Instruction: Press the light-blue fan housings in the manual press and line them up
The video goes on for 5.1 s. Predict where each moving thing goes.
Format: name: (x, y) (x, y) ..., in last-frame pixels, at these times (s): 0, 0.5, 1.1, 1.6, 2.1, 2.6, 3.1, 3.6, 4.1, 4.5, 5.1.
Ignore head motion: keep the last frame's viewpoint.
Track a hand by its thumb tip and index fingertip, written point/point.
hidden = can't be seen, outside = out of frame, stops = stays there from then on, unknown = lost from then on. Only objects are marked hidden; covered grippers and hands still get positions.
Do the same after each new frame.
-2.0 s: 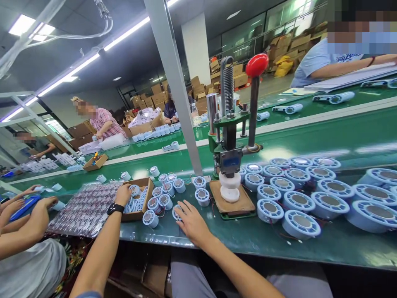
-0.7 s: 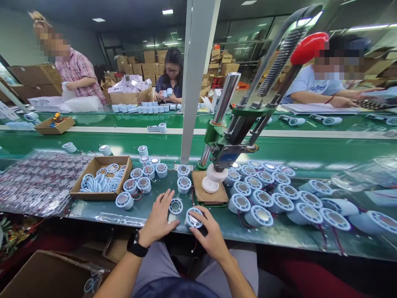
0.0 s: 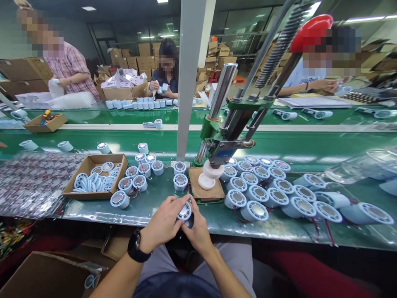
press lever with red knob: (284, 73) (284, 73) (284, 73) (291, 83) (352, 149) (284, 76) stops
light-blue fan housing: (185, 213) (184, 212) (200, 190) (218, 186) (217, 185) (209, 179) (189, 200) (171, 184) stops
light-blue fan housing: hidden hidden hidden hidden hidden (159, 194) (156, 196) (156, 196) (193, 210) (192, 212) (179, 212)
light-blue grille ring: (184, 210) (183, 211) (194, 183) hidden hidden hidden hidden hidden hidden hidden hidden
light-blue grille ring: hidden hidden hidden hidden hidden hidden hidden hidden (165, 209) (163, 205) (178, 210)
left hand: (178, 218)/(191, 195) (178, 221)/(188, 195) (196, 194)/(197, 178) (204, 179)/(206, 162) (162, 140)/(160, 137) (163, 186)/(162, 181) (120, 172)/(119, 169) (112, 162)/(109, 160) (158, 202)/(165, 198) (165, 214)/(166, 193) (178, 217)/(179, 194)
right hand: (182, 219)/(189, 197) (181, 218)/(190, 195) (315, 49)/(343, 6) outside/(307, 36) outside/(378, 158) (214, 175)/(231, 158) (185, 200)/(190, 187) (152, 203)/(150, 189) (191, 217)/(186, 208) (188, 218)/(185, 208) (179, 219)/(184, 196)

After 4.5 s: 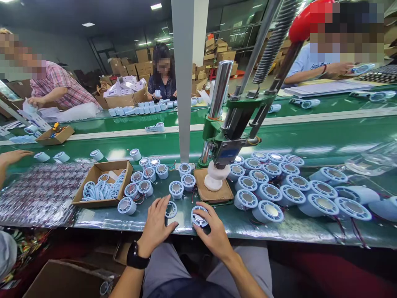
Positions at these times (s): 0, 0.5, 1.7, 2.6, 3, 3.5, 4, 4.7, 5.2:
press lever with red knob: (285, 65) (285, 65) (272, 78) (301, 82) (283, 70) stops
light-blue fan housing: (176, 190) (176, 190) (176, 190) (176, 190) (176, 190) (176, 190) (171, 181) stops
light-blue fan housing: (200, 216) (186, 216) (219, 176) (218, 184) (218, 184) (225, 180) (180, 192) stops
light-blue fan housing: hidden hidden hidden (151, 155) (154, 202) (157, 206) (157, 206) (205, 220) (203, 218)
light-blue grille ring: (170, 209) (185, 215) hidden hidden hidden hidden hidden hidden hidden
light-blue grille ring: hidden hidden hidden hidden hidden hidden (95, 183) (166, 210) (166, 211)
left hand: (172, 219)/(172, 197) (186, 222)/(185, 198) (225, 181)/(218, 167) (160, 147)/(157, 145) (155, 202)/(158, 194) (108, 178)/(107, 178) (95, 177)/(98, 174) (165, 217)/(167, 201) (167, 218)/(160, 193)
right hand: (196, 222)/(193, 212) (187, 223)/(190, 200) (285, 11)/(268, 27) outside/(309, 21) (281, 98)/(317, 50) (213, 180)/(236, 167) (175, 199)/(166, 187) (201, 223)/(200, 213) (200, 223)/(199, 213)

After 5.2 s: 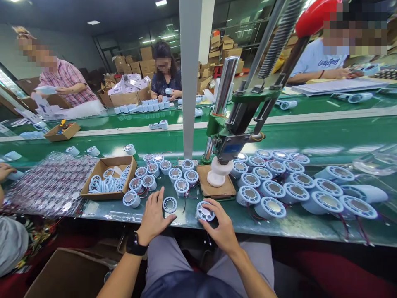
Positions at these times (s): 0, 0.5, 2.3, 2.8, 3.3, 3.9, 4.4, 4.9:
press lever with red knob: (292, 62) (292, 62) (281, 75) (284, 72) (288, 67) stops
light-blue fan housing: (205, 212) (198, 208) (219, 175) (216, 177) (216, 177) (223, 178) (179, 198) (178, 185)
light-blue fan housing: hidden hidden hidden (157, 163) (157, 161) (160, 202) (157, 201) (155, 206)
light-blue grille ring: (169, 204) (192, 208) hidden hidden hidden hidden hidden hidden
left hand: (170, 212)/(164, 188) (189, 216)/(190, 193) (224, 178)/(223, 165) (158, 170)/(164, 160) (163, 176)/(169, 172) (148, 203)/(164, 196) (109, 167)/(106, 166) (106, 156)/(107, 161)
right hand: (202, 217)/(202, 207) (198, 216)/(198, 200) outside/(280, 20) unknown

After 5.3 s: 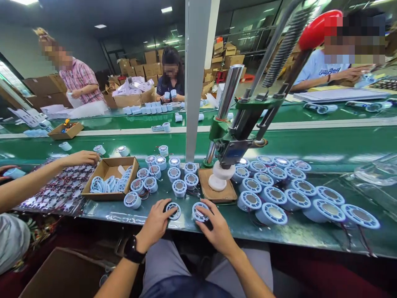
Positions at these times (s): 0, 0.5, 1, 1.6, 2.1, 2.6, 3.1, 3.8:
press lever with red knob: (293, 73) (293, 73) (293, 73) (293, 73) (284, 81) (302, 193) (311, 93) (287, 78)
light-blue fan housing: (200, 212) (203, 213) (191, 211) (190, 211) (223, 178) stops
light-blue fan housing: hidden hidden hidden hidden (181, 150) (181, 150) (174, 168) (164, 192)
light-blue grille ring: (172, 211) (174, 209) (190, 210) (189, 209) hidden hidden hidden hidden
left hand: (162, 216)/(176, 211) (175, 218)/(175, 197) (190, 219)/(191, 192) (190, 219)/(190, 199) (224, 182)/(223, 167) (165, 148)/(165, 140) (195, 147)/(192, 144) (164, 197)/(159, 186)
right hand: (199, 221)/(195, 209) (204, 221)/(199, 209) (193, 219)/(194, 197) (197, 220)/(189, 200) (326, 1)/(282, 39) (372, 258)/(323, 227) (392, 1)/(337, 32) (282, 117)/(310, 82)

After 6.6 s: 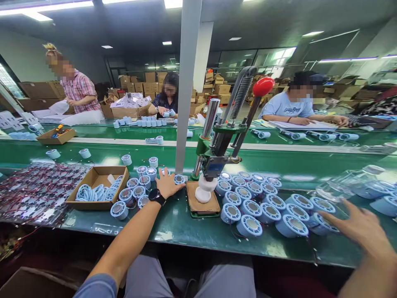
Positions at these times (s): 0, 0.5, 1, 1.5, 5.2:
light-blue fan housing: hidden (179, 202) (164, 215) (164, 222) hidden
light-blue fan housing: (179, 180) (179, 194) (180, 209) hidden hidden
left hand: (184, 184)/(175, 177) (180, 207)/(176, 195) (154, 208)/(157, 197) (159, 210)/(163, 199) (92, 184)/(87, 185)
right hand: (315, 202)/(327, 196) (178, 223)/(174, 197) (176, 229)/(168, 194) (162, 239)/(163, 211) (168, 192)/(167, 185)

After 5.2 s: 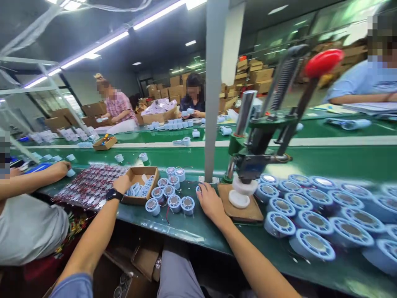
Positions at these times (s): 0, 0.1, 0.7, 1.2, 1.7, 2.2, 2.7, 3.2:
light-blue fan housing: (200, 190) (205, 197) (195, 213) (226, 225) (232, 231) (219, 224) (214, 226) (209, 224)
light-blue grille ring: hidden hidden (131, 175) (198, 222) (200, 222) (202, 221) (203, 221) (209, 222)
left hand: (132, 181)/(129, 182) (132, 181)/(129, 181) (130, 171)/(130, 169) (192, 217)/(197, 212) (202, 232)/(205, 209) (203, 224)/(208, 218) (203, 227)/(201, 205) (210, 232)/(204, 207)
right hand: (199, 193)/(197, 186) (202, 199)/(198, 192) (192, 218)/(186, 206) (229, 239)/(218, 229) (231, 238)/(231, 223) (216, 228)/(219, 215) (214, 232)/(216, 216) (212, 232)/(215, 212)

